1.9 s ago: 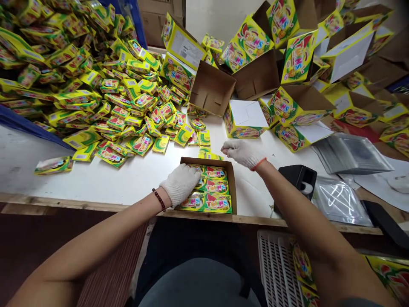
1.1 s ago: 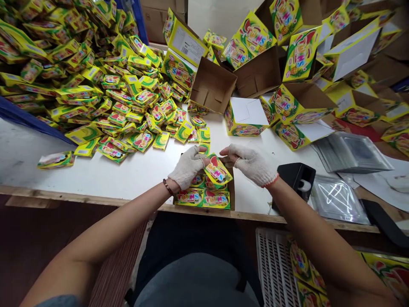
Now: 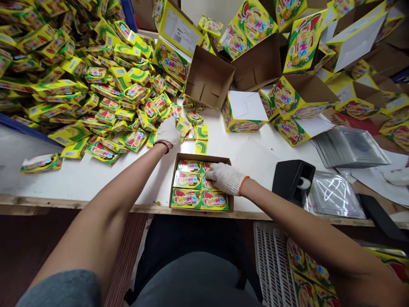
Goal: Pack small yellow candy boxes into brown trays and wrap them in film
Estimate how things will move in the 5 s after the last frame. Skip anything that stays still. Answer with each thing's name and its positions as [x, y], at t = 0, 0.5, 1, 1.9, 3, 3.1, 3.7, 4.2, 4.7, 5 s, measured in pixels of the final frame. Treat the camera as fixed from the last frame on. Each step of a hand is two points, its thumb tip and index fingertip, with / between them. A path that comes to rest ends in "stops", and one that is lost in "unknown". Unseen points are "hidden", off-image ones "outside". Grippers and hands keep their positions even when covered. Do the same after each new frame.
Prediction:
small yellow candy box: [183, 128] [178, 134] [198, 154] [213, 167] hidden hidden hidden hidden hidden hidden
small yellow candy box: [201, 132] [201, 132] [201, 132] [200, 131] [213, 163] [213, 164] [219, 165] hidden hidden hidden
left hand: [180, 131]/[176, 125] [180, 142]/[174, 131] [192, 154]/[194, 149] [205, 187]/[205, 177] [210, 185]/[206, 186] [209, 194]/[205, 190] [218, 183]/[226, 172] [226, 186]/[230, 173] [225, 186]/[228, 171] [193, 185]/[198, 176]
right hand: [211, 183]/[209, 181] [211, 182]/[207, 180] [203, 162]/[198, 154] [202, 150]/[195, 150] [228, 173]/[221, 160] [226, 172]/[220, 158] [232, 163]/[223, 156] [232, 165]/[221, 158] [231, 164]/[223, 154] [202, 189]/[198, 165]

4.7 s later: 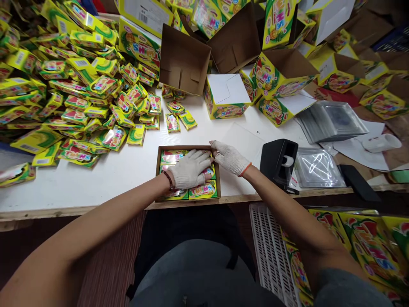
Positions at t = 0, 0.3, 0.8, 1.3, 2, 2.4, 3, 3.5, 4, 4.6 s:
small yellow candy box: [136, 135] [136, 135] [136, 138] [135, 157] [142, 155] [142, 155] [135, 153] [176, 192] [186, 182] [191, 188]
small yellow candy box: [114, 138] [114, 138] [114, 138] [114, 138] [114, 138] [114, 138] [114, 138] [114, 138] [131, 154] [192, 169]
left hand: [210, 175]/[213, 160] [176, 178]/[182, 169] [148, 146]/[141, 135] [150, 170]/[141, 155] [148, 170]/[143, 158] [146, 164]/[139, 157] [111, 151]/[131, 156] [103, 162]/[92, 152] [107, 153]/[102, 143] [186, 185]/[188, 167]
right hand: [216, 153]/[208, 144] [187, 181]/[181, 158] [181, 193]/[175, 175] [177, 188]/[170, 174] [176, 190]/[171, 176] [171, 194]/[167, 176] [179, 173]/[171, 157] [182, 184]/[182, 186] [176, 179]/[172, 175] [198, 180]/[189, 176]

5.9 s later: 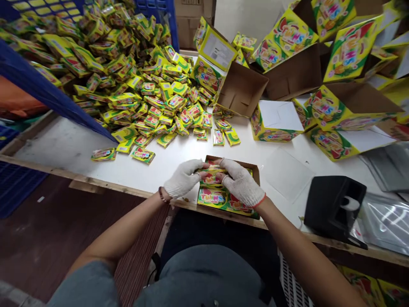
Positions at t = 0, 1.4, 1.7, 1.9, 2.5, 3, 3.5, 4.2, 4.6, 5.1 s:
small yellow candy box: hidden hidden hidden [177, 126] [223, 158] [215, 163] [234, 152] [239, 169] stops
small yellow candy box: hidden hidden hidden hidden [190, 136] [190, 136] [190, 136] [190, 136] [190, 137] [219, 167]
left hand: [204, 171]/[208, 166] [220, 171]/[216, 172] [191, 125]/[189, 119] [179, 126]/[174, 121] [216, 166]/[226, 154] [208, 158]/[211, 152] [219, 156]/[218, 153] [188, 141]/[194, 138] [191, 139]/[192, 137] [217, 192]/[220, 174]
right hand: [220, 173]/[215, 164] [241, 182]/[237, 180] [234, 181]/[232, 179] [235, 180]/[232, 179] [227, 154]/[224, 150] [223, 165]/[220, 158] [234, 152]/[233, 143] [242, 166]/[239, 165] [248, 166]/[240, 161] [246, 172]/[241, 167]

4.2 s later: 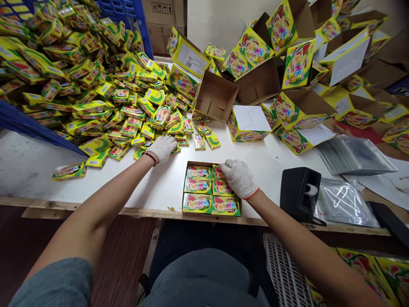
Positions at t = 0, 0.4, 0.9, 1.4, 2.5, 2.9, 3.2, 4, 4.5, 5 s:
small yellow candy box: [171, 145] [171, 145] [202, 173] [195, 174] [208, 164] [206, 170] [209, 167] stops
left hand: [170, 149]/[176, 146] [172, 147]/[174, 145] [203, 199]/[204, 180] [216, 209]/[220, 194] [188, 159]/[193, 145] [204, 174]/[210, 164] [209, 176]/[213, 172] [203, 173]/[210, 167] [199, 174]/[207, 166] [199, 175]/[206, 168]
right hand: [224, 170]/[221, 169] [229, 169]/[221, 165] [228, 175]/[223, 171] [222, 166]/[217, 168] [212, 161]/[210, 158] [222, 160]/[215, 155] [216, 175]/[211, 170] [212, 174]/[209, 169] stops

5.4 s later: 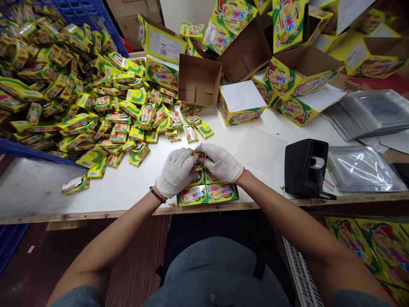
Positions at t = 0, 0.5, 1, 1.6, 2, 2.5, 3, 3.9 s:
small yellow candy box: [198, 159] [189, 163] [196, 163] [195, 164] [188, 165] stops
left hand: [190, 168]/[195, 160] [196, 187]/[193, 182] [192, 171]/[197, 162] [193, 175]/[193, 169] [189, 176]/[186, 169] [199, 185]/[204, 177] [212, 188]/[215, 174] [178, 174]/[173, 158]
right hand: [201, 159]/[193, 152] [198, 160]/[191, 157] [205, 161]/[196, 157] [213, 163]/[204, 160] [197, 169]/[192, 169] [219, 171]/[209, 174] [237, 156]/[229, 147] [218, 169]/[221, 147]

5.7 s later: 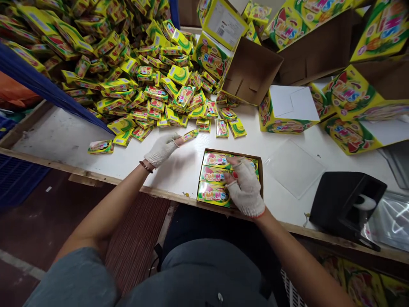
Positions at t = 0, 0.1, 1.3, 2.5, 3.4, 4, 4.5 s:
small yellow candy box: [186, 137] [197, 144] [227, 140] [213, 154] hidden hidden hidden
small yellow candy box: hidden hidden [165, 117] [167, 119] [219, 145] [220, 175] [212, 170]
left hand: [184, 140]/[182, 145] [194, 145]/[193, 152] [215, 159]/[210, 148] [178, 122]/[173, 117] [214, 158]/[213, 143] [221, 186]/[228, 172] [191, 111]/[186, 108]
right hand: [225, 173]/[222, 155] [222, 170]/[218, 151] [236, 135]/[225, 127] [208, 158]/[202, 152] [238, 140]/[225, 128] [229, 184]/[231, 187] [229, 184]/[228, 182]

